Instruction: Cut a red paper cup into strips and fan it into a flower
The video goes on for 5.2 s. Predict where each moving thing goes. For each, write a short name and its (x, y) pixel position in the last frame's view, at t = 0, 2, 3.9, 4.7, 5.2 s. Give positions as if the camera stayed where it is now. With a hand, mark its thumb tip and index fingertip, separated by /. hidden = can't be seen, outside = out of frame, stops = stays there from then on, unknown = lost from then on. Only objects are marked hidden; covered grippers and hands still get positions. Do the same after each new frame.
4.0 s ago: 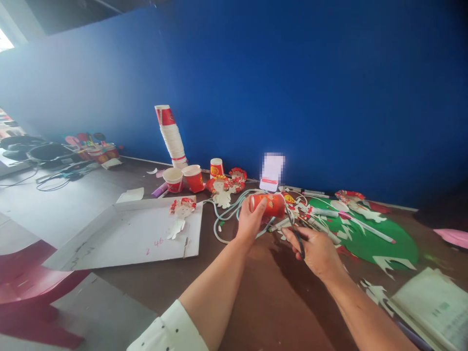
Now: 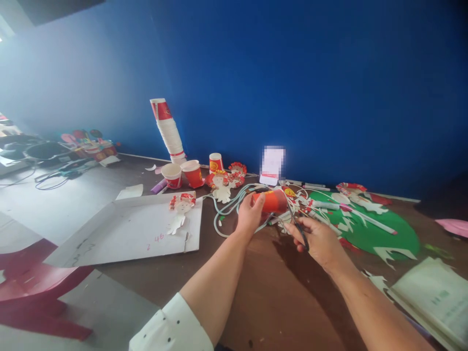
left hand: (264, 193)/(261, 191) (266, 193)/(258, 188) (271, 197)/(259, 185) (273, 200)/(260, 185) (275, 204)/(263, 185)

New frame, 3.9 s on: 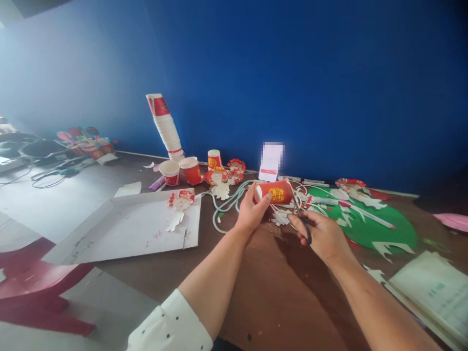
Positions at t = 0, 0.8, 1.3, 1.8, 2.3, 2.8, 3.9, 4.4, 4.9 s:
red paper cup: (276, 192) (277, 196) (279, 195) (282, 195) (281, 192) (286, 195) (282, 196) (280, 195) (284, 200)
black-handled scissors: (302, 220) (302, 221) (302, 220) (306, 219) (341, 204) (313, 218) (311, 219) (324, 208) (325, 208)
left hand: (270, 193)/(258, 182) (272, 196)/(259, 181) (274, 200)/(262, 181) (276, 201)/(264, 180) (275, 200)/(262, 179) (279, 203)/(266, 180) (277, 202)/(262, 180) (273, 196)/(263, 183) (271, 193)/(273, 199)
right hand: (288, 216)/(293, 224) (288, 219)/(291, 222) (290, 218)/(293, 220) (293, 214)/(296, 222) (323, 201)/(323, 204) (298, 214)/(298, 215) (296, 214)/(300, 223) (306, 210)/(308, 205) (306, 209)/(311, 204)

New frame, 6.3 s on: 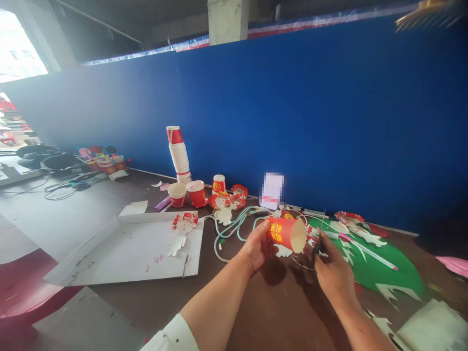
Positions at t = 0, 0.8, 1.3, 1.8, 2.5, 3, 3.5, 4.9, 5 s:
red paper cup: (287, 233) (281, 230) (266, 234) (272, 237) (274, 214) (266, 210) (273, 212) (285, 218) (285, 218)
black-handled scissors: (320, 240) (311, 250) (307, 247) (303, 250) (306, 246) (291, 257) (288, 255) (295, 251) (295, 251)
left hand: (267, 221)/(277, 224) (261, 216)/(273, 220) (254, 213)/(271, 222) (264, 221)/(274, 225) (266, 201)/(272, 203) (256, 198)/(267, 202) (264, 202)/(276, 206) (279, 210)/(285, 211) (279, 211)/(285, 211)
right hand: (308, 245)/(318, 231) (302, 246)/(314, 257) (301, 248)/(306, 250) (296, 247)/(304, 249) (298, 246)/(300, 241) (283, 256)/(281, 252) (283, 254)/(281, 251) (288, 252)/(284, 244) (289, 252)/(285, 243)

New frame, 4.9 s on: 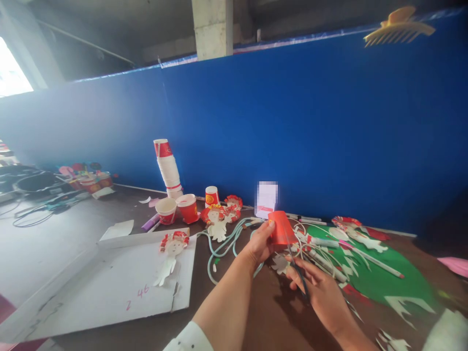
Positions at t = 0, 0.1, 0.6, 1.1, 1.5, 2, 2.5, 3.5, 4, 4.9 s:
red paper cup: (282, 229) (281, 229) (281, 228) (287, 235) stops
black-handled scissors: (295, 266) (296, 266) (295, 267) (300, 266) (299, 267) (304, 264) (303, 263) (311, 259) stops
left hand: (275, 222)/(281, 221) (275, 222)/(281, 222) (273, 221)/(280, 221) (282, 227)/(288, 228) (283, 227)/(286, 222) (288, 232)/(289, 223) (290, 233)/(289, 224) (291, 236)/(285, 219) (291, 238)/(284, 219) (290, 237)/(282, 217)
right hand: (288, 269)/(284, 258) (289, 268)/(284, 258) (286, 270)/(283, 260) (289, 266)/(289, 257) (289, 266)/(290, 260) (293, 260)/(298, 261) (293, 260)/(298, 262) (302, 255)/(305, 265) (301, 257)/(313, 266) (300, 260)/(305, 264)

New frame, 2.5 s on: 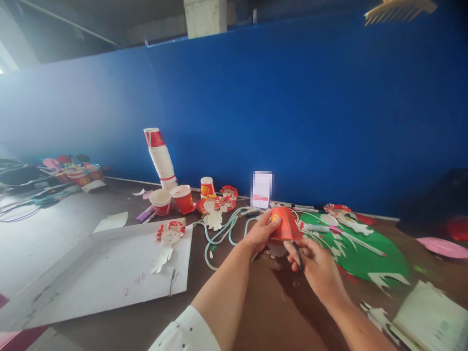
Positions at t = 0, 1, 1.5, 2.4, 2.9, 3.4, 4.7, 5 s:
black-handled scissors: (295, 247) (303, 242) (304, 242) (303, 244) (300, 245) (300, 246) (308, 240) (298, 243)
right hand: (286, 244)/(291, 246) (294, 239)/(297, 248) (294, 241)/(304, 249) (292, 244)/(297, 247) (290, 246)/(294, 246) (291, 245)/(293, 246) (298, 239)/(301, 241) (289, 245)/(291, 239)

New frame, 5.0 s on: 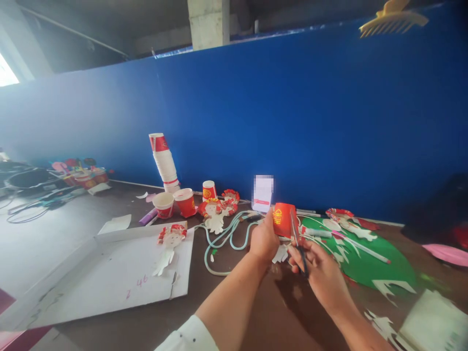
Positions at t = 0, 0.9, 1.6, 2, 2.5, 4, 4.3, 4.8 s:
red paper cup: (284, 219) (265, 210) (273, 213) (277, 215) (278, 215) (282, 217) (282, 218) (288, 221)
black-handled scissors: (299, 248) (282, 264) (285, 260) (289, 258) (290, 255) (294, 252) (294, 251) (297, 249)
left hand: (276, 231)/(271, 208) (262, 224)/(253, 205) (265, 227)/(259, 207) (267, 231)/(262, 208) (267, 230)/(263, 209) (271, 232)/(266, 211) (271, 233)/(266, 210) (279, 235)/(273, 212)
right hand: (290, 250)/(292, 243) (276, 269)/(278, 262) (278, 264)/(279, 255) (280, 261)/(282, 251) (281, 259)/(283, 252) (285, 255)/(289, 252) (285, 254)/(288, 252) (287, 248)/(291, 246)

